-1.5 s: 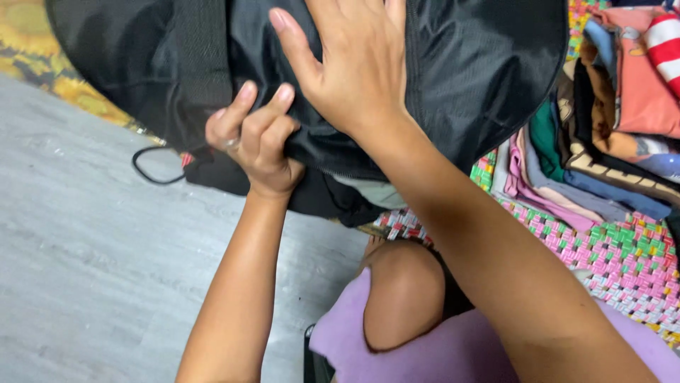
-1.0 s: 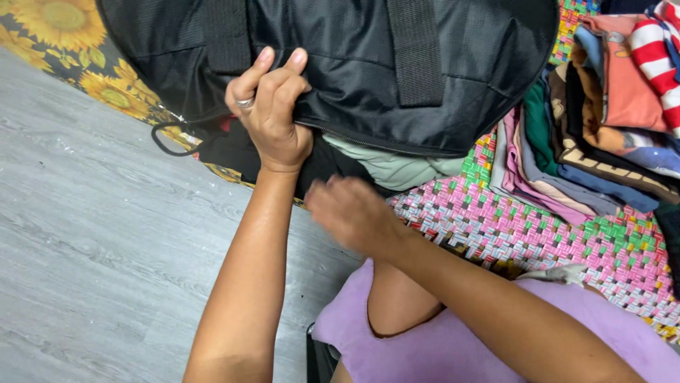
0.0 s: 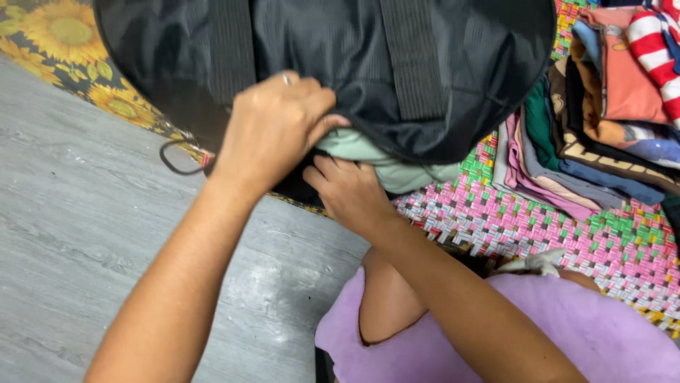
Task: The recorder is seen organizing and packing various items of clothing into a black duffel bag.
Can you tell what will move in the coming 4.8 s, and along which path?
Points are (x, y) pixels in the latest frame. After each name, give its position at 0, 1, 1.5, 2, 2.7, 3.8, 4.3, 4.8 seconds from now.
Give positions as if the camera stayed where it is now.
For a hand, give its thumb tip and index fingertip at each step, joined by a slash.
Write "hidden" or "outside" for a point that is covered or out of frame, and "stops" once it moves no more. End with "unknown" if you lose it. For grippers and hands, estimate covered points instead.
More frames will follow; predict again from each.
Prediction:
black duffel bag: (329, 64) (329, 38) (319, 28) (333, 40) (319, 55) (363, 128) (362, 98) (353, 110)
black camisole top: (300, 179) (322, 132) (361, 120) outside outside stops
mint green garment: (393, 165) (393, 165) (393, 165) (393, 165) (393, 165) (456, 122) (463, 108) (476, 93)
left hand: (345, 122)/(317, 113) (357, 9)/(329, 15) (351, 5)/(332, 2) (359, 32)/(336, 35) (343, 31)/(324, 34) (435, 93)/(402, 94) (483, 120)/(448, 122) (467, 118)/(431, 123)
right hand: (321, 185)/(310, 176) (335, 158)/(374, 122) (396, 114)/(422, 78) outside (366, 185)/(373, 165) (429, 111)/(469, 56) (427, 64)/(441, 30) (438, 78)/(455, 43)

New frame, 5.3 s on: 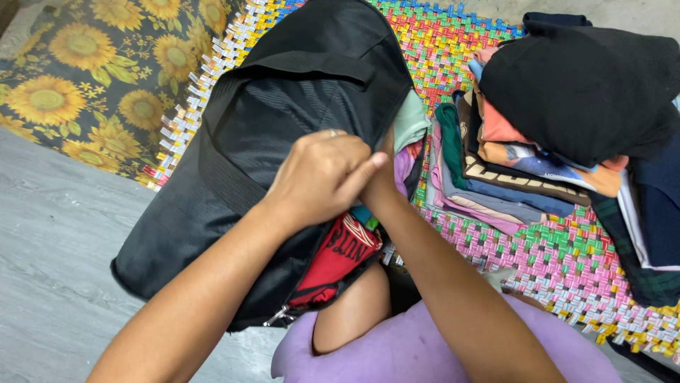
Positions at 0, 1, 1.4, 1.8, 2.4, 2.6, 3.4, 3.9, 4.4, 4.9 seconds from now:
black duffel bag: (271, 165) (285, 184) (298, 183) (298, 187) (290, 182) (295, 183) (305, 174) (324, 186) (367, 178) (334, 185)
mint green garment: (408, 119) (422, 116) (393, 29) stops
left hand: (382, 159)/(353, 172) (384, 167)/(356, 176) (395, 163)/(364, 175) (388, 167)/(362, 176) (395, 172)/(370, 176) (389, 167)/(364, 169) (398, 166)/(370, 171) (284, 99)/(268, 124) (277, 75)/(272, 99) (398, 103)/(392, 58)
right hand: (332, 153)/(349, 117) (351, 164)/(373, 125) (340, 162)/(343, 158) (413, 123)/(423, 91) (373, 130)/(388, 96) (396, 153)/(405, 120) (397, 176)/(394, 194) (397, 157)/(398, 184) (444, 126)/(435, 157) (407, 147)/(406, 151)

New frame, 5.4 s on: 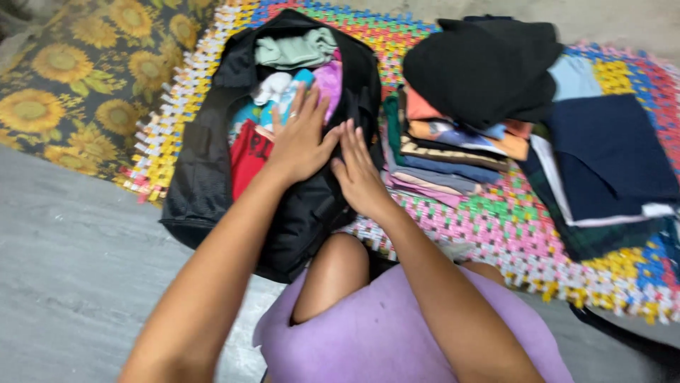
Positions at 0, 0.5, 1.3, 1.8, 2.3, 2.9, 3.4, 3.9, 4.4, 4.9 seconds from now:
black duffel bag: (276, 149) (276, 143) (276, 94) stops
black camisole top: (483, 72) (483, 72) (483, 72) (506, 49) (539, 26) (516, 24) (603, 80) outside (661, 107) (653, 104)
stars-and-stripes garment: hidden hidden hidden (524, 94) (528, 78) (545, 67) (545, 67) (488, 67) (484, 75) (501, 68)
left hand: (337, 136)/(323, 98) (315, 166)/(306, 153) (346, 101)/(330, 62) (465, 79)/(491, 41) (518, 38)/(516, 19) (479, 21)/outside (550, 144)/(601, 113) (492, 95)/(504, 74) (431, 93)/(459, 84) (442, 100)/(469, 75)
right hand: (337, 160)/(345, 121) (326, 214)/(349, 157) (538, 99)/(551, 78) (520, 108)/(510, 98) (506, 105)/(525, 86) (548, 104)/(587, 84) (633, 115)/(611, 100) outside outside/(677, 100) outside/(671, 102)

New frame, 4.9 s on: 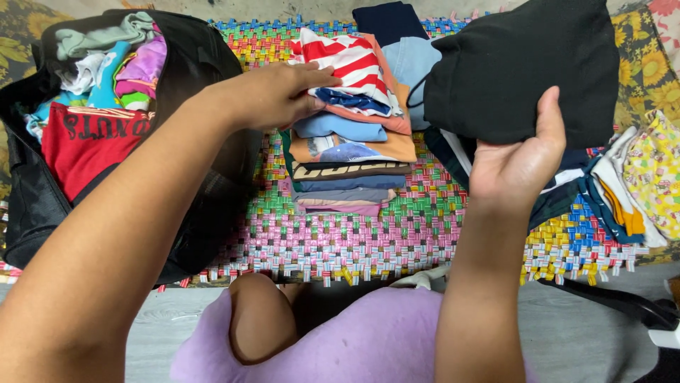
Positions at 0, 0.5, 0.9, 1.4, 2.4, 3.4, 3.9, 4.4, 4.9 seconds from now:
black camisole top: (523, 74) (525, 99) (503, 109) stops
stars-and-stripes garment: (345, 72) (348, 72) (358, 26) (375, 54) (315, 113) (305, 109) (289, 2) (334, 71) (333, 76)
left hand: (317, 112)/(339, 79) (314, 116)/(341, 78) (312, 35)/(323, 25) (371, 36)/(379, 32) (285, 123)/(252, 74) (251, 98)/(282, 87) (292, 6)/outside (348, 108)/(341, 92) (299, 156)/(273, 110)
right hand: (555, 98)/(536, 71) (546, 112)/(546, 116) (528, 78)/(562, 68) (337, 135)/(389, 42) (359, 141)/(380, 85) (359, 97)/(378, 69) (388, 81)/(394, 68) (376, 81)/(390, 59) (361, 102)/(373, 65)

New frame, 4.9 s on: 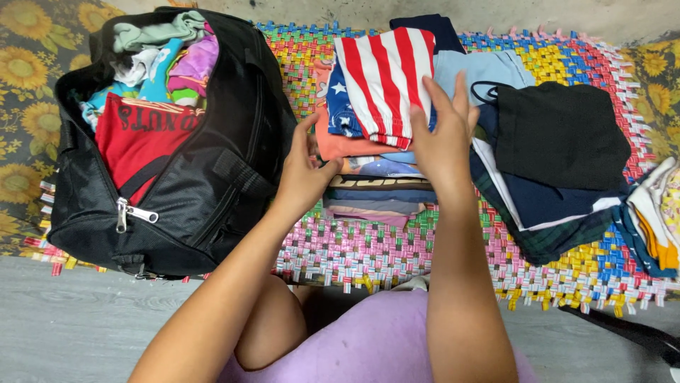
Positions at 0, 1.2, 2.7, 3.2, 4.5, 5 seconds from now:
stars-and-stripes garment: (382, 85) (461, 82) (404, 83) (528, 54) hidden hidden
coral cartoon-print shirt: (345, 144) (563, 91) (357, 127) (488, 65) (554, 84) (600, 99)
small light blue garment: (398, 157) (383, 92) (385, 148) (438, 83) (523, 128) (594, 96)
orange printed shirt: (377, 167) (377, 167) (335, 146) (375, 131) (467, 107) (505, 102)
black T-shirt with red label: (388, 175) (388, 175) (388, 175) (388, 175) (377, 135) (377, 133)
left hand: (339, 161)/(318, 114) (377, 123)/(394, 86) (364, 149)/(352, 129) (361, 158)/(342, 139) (361, 149)/(330, 124) (360, 150)/(339, 104)
right hand: (408, 113)/(424, 78) (596, 103)/(575, 85) (370, 162)/(378, 92) (460, 91)/(482, 54) (502, 103)/(519, 84) (554, 89)/(594, 66)

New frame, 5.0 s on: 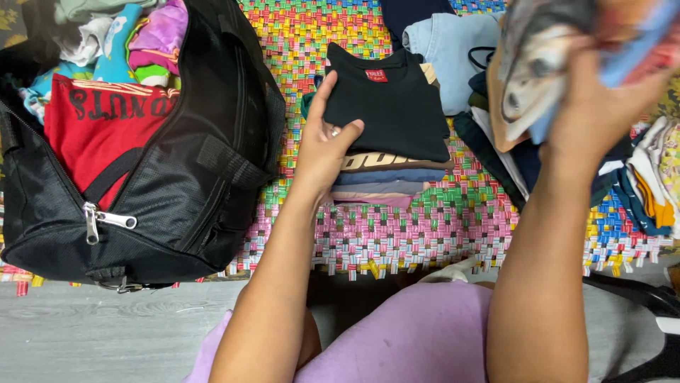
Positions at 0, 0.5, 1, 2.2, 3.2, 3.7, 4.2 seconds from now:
stars-and-stripes garment: hidden (394, 58) hidden (451, 41) hidden hidden (371, 77)
coral cartoon-print shirt: (653, 59) (351, 112) (506, 49) (446, 57) (620, 71) (624, 69) (334, 138)
small light blue garment: (627, 59) (377, 138) (461, 29) (425, 36) (508, 145) (511, 143) hidden
orange printed shirt: (547, 64) (361, 138) (440, 36) (409, 53) (470, 163) (471, 163) (435, 149)
black T-shirt with red label: (385, 106) (360, 150) (425, 76) (409, 74) (525, 119) (523, 120) hidden
brown lettered T-shirt: (388, 162) (388, 162) (388, 162) (391, 85) (503, 72) (501, 69) (333, 161)
slate blue T-shirt with navy collar: (388, 176) (388, 176) (388, 176) (388, 176) (373, 125) (363, 123) (342, 180)
left hand: (363, 127)/(336, 73) (346, 128)/(335, 93) (343, 131)/(329, 113) (350, 125)/(345, 112) (354, 131)/(335, 90) (337, 141)/(315, 91) (305, 109)/(336, 113)
right hand: (584, 51)/(630, 24) (367, 170)/(369, 75) (443, 90)/(486, 42) (416, 107)/(473, 66) (547, 75)/(598, 57) (547, 72)/(607, 54) (338, 151)/(347, 103)

